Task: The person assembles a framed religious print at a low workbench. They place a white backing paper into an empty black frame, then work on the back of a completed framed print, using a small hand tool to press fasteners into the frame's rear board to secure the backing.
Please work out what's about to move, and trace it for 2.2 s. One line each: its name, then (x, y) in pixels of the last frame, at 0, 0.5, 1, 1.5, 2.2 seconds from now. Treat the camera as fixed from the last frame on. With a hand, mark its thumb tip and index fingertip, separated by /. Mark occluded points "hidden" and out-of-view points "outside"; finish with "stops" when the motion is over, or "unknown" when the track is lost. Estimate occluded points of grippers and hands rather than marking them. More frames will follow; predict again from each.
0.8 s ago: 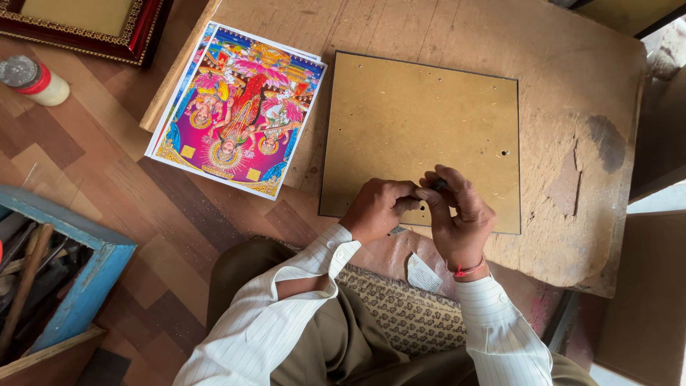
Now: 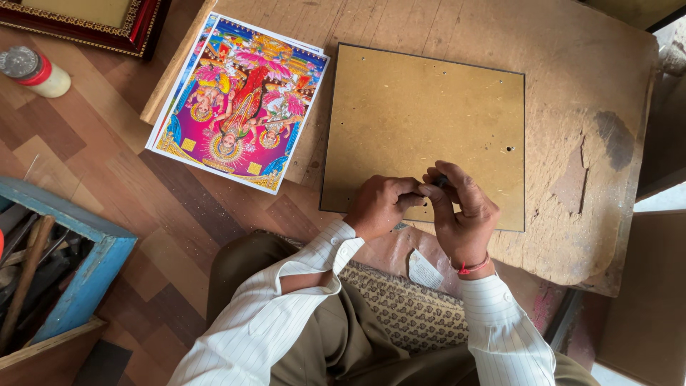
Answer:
small dark-handled screwdriver: (442, 182) (446, 184) (452, 188) (464, 190) (462, 186)
left hand: (421, 198)/(424, 190) (429, 197)/(431, 194) (434, 199)/(438, 194) (435, 202)/(442, 196) (436, 199)/(444, 196)
right hand: (427, 186)/(439, 166) (441, 187)/(447, 163) (449, 192)/(454, 173) (449, 194)/(460, 182) (452, 193)/(462, 170)

